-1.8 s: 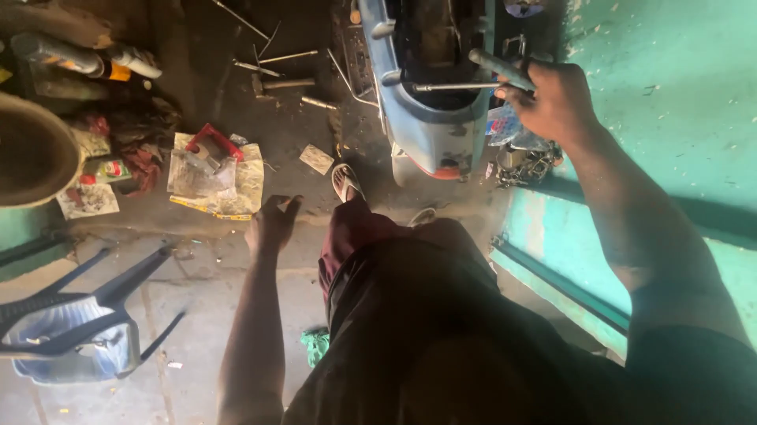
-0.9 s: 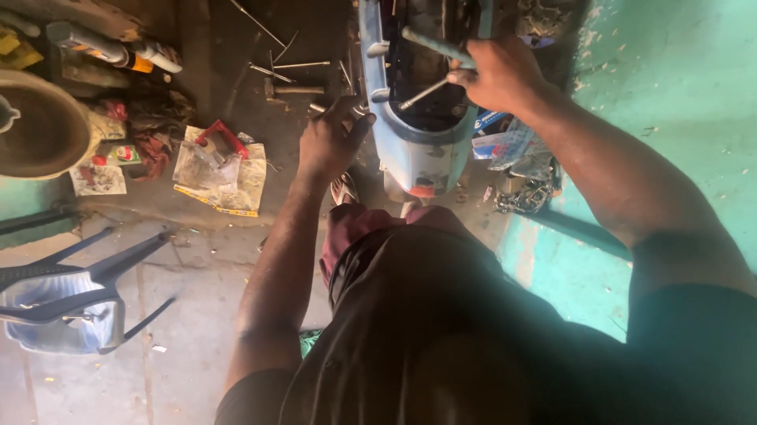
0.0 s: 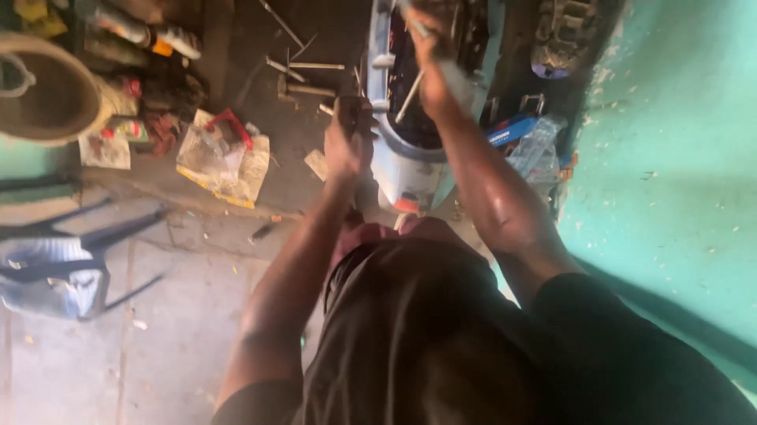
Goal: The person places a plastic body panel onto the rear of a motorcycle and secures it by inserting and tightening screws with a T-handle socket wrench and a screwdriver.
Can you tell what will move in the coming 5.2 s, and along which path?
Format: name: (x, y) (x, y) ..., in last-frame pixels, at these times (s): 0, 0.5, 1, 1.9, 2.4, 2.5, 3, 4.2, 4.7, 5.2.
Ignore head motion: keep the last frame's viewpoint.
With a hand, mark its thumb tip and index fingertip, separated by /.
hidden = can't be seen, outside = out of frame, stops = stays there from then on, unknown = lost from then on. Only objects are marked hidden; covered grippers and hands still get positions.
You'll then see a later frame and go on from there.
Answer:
T-handle socket wrench: (423, 61) (405, 56) (393, 60) (415, 60) (418, 76) (424, 83) (529, 101) (498, 120) (447, 110) (484, 88)
left hand: (391, 116)/(366, 77) (396, 87)/(390, 61) (395, 86)/(389, 71) (407, 105)/(397, 87) (395, 128)/(397, 113) (395, 125)/(398, 99) (401, 123)/(402, 111) (482, 132)/(486, 127) (469, 126)/(467, 115) (461, 121)/(467, 107)
right hand: (424, 28)/(407, 16) (398, 68)/(391, 43) (390, 75)/(395, 45) (395, 75)/(402, 54) (408, 82)/(406, 67) (414, 85)/(413, 70) (509, 98)/(518, 85) (540, 104)/(536, 86) (470, 111)/(466, 95) (512, 73)/(506, 48)

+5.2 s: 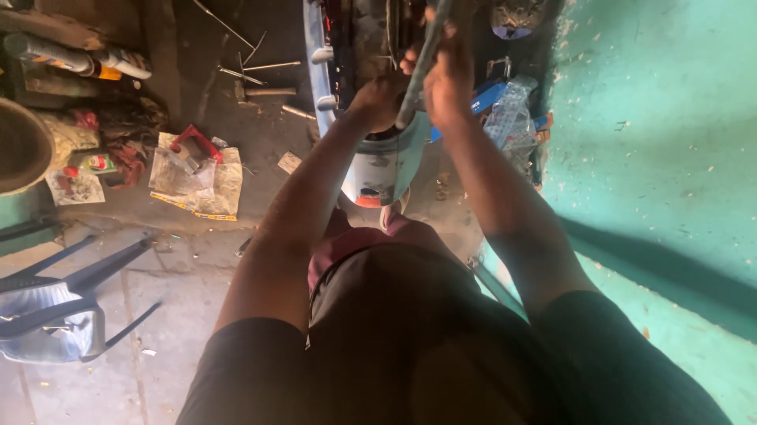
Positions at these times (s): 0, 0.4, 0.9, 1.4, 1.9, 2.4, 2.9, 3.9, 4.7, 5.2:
T-handle socket wrench: (422, 65) (422, 53) (434, 50) (421, 61) (426, 53) (428, 59) (400, 56) (377, 143) (380, 222) (346, 222)
left hand: (409, 102)/(413, 87) (416, 90)/(409, 77) (421, 101)/(417, 84) (419, 93)/(410, 73) (413, 90)/(407, 87) (417, 99)/(413, 79) (411, 70)/(408, 63) (404, 189)/(399, 181) (378, 264)/(382, 271) (361, 268)/(366, 279)
right hand: (443, 46)/(434, 18) (405, 74)/(429, 58) (444, 56)/(441, 39) (420, 65)/(426, 51) (440, 62)/(439, 40) (433, 40)/(426, 33) (408, 117)/(406, 106) (408, 182)/(403, 164) (390, 272)/(380, 255) (367, 274)/(364, 257)

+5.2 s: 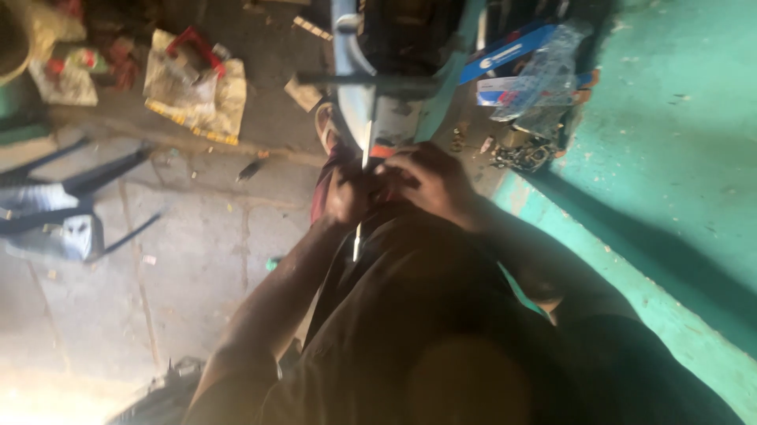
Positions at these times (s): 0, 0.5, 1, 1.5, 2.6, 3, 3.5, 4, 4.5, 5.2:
T-handle socket wrench: (370, 120) (380, 115) (355, 92) (360, 82) (354, 110) (343, 105) (314, 87) (298, 74) (278, 53) (238, 48)
small metal fastener: hidden hidden hidden hidden hidden hidden (369, 151) (358, 162) (333, 160) (305, 140)
left hand: (379, 174)/(382, 188) (383, 177)/(388, 178) (380, 157)/(388, 157) (395, 144)/(400, 157) (381, 169)/(381, 172) (377, 157)/(380, 158) (378, 159)/(372, 142) (369, 175)/(360, 151) (337, 167)/(335, 148) (305, 155)/(306, 130)
right hand: (388, 179)/(389, 159) (403, 181)/(396, 163) (391, 168)/(394, 145) (403, 159)/(409, 144) (394, 182)/(392, 160) (384, 173)/(386, 150) (382, 168)/(382, 143) (368, 182)/(381, 163) (334, 180)/(348, 163) (313, 162)/(310, 136)

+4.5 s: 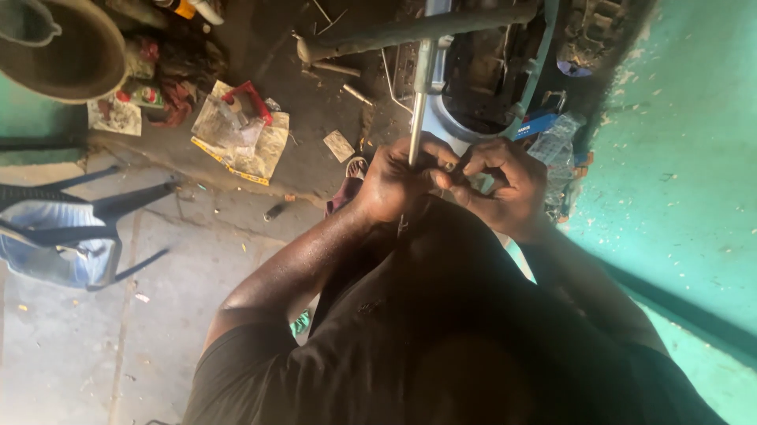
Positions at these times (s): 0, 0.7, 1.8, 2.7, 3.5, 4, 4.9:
T-handle socket wrench: (422, 80) (392, 73) (390, 91) (386, 99) (398, 104) (419, 113) (549, 105)
small metal fastener: (451, 169) (432, 149) (412, 163) (413, 168) (421, 159) (479, 156) (543, 153)
left hand: (447, 178)/(449, 161) (425, 163)/(428, 144) (411, 177)/(413, 155) (400, 173)/(406, 159) (412, 160)/(417, 164) (434, 169)/(438, 164) (546, 116)/(546, 105)
right hand: (452, 184)/(472, 169) (438, 166)/(445, 143) (413, 177)/(425, 152) (425, 168)/(432, 142) (428, 170)/(429, 149) (480, 196)/(490, 178) (536, 157)/(544, 151)

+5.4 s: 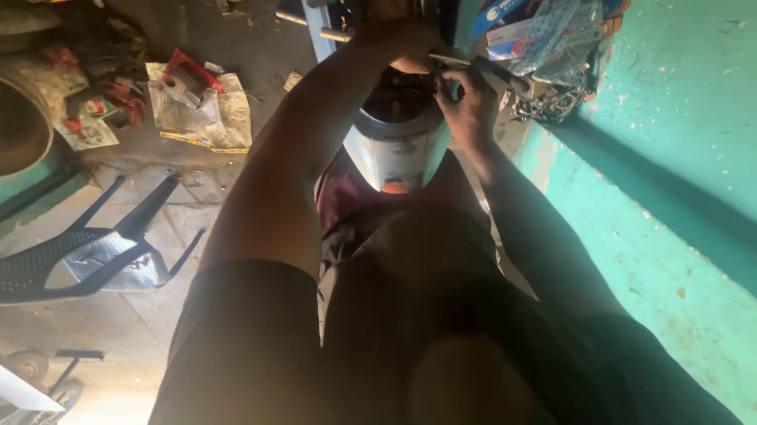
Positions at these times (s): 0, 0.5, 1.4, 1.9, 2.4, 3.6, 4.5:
left hand: (427, 64)/(452, 55) (446, 79)/(458, 63) (441, 77)/(466, 59) (440, 81)/(469, 56) (434, 82)/(469, 56) (440, 82)/(460, 54) (426, 73)/(463, 55)

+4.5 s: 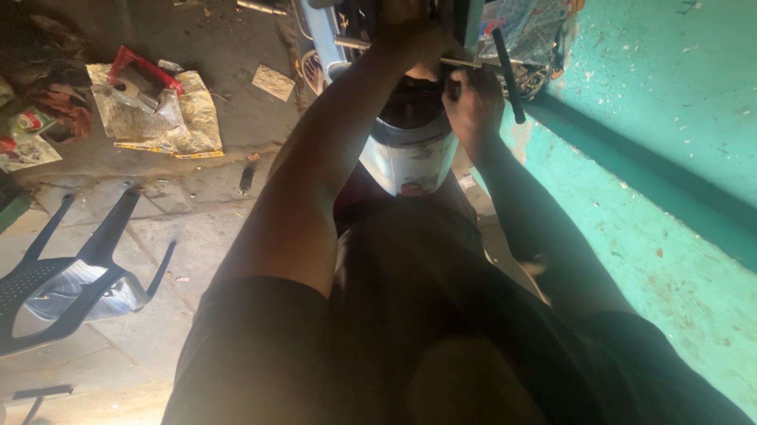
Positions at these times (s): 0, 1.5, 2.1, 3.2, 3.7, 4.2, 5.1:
T-handle socket wrench: (453, 61) (449, 57) (447, 51) (363, 104) (332, 122) (345, 136) (260, 248)
left hand: (429, 75)/(467, 55) (427, 73)/(459, 51) (433, 73)/(455, 45) (378, 93)/(412, 51) (384, 120)/(394, 76) (405, 148)/(405, 107) (322, 265)/(309, 250)
right hand: (450, 85)/(455, 77) (440, 87)/(449, 71) (452, 90)/(441, 73) (469, 110)/(468, 97) (435, 126)/(428, 105) (417, 143)/(419, 135) (333, 251)/(314, 233)

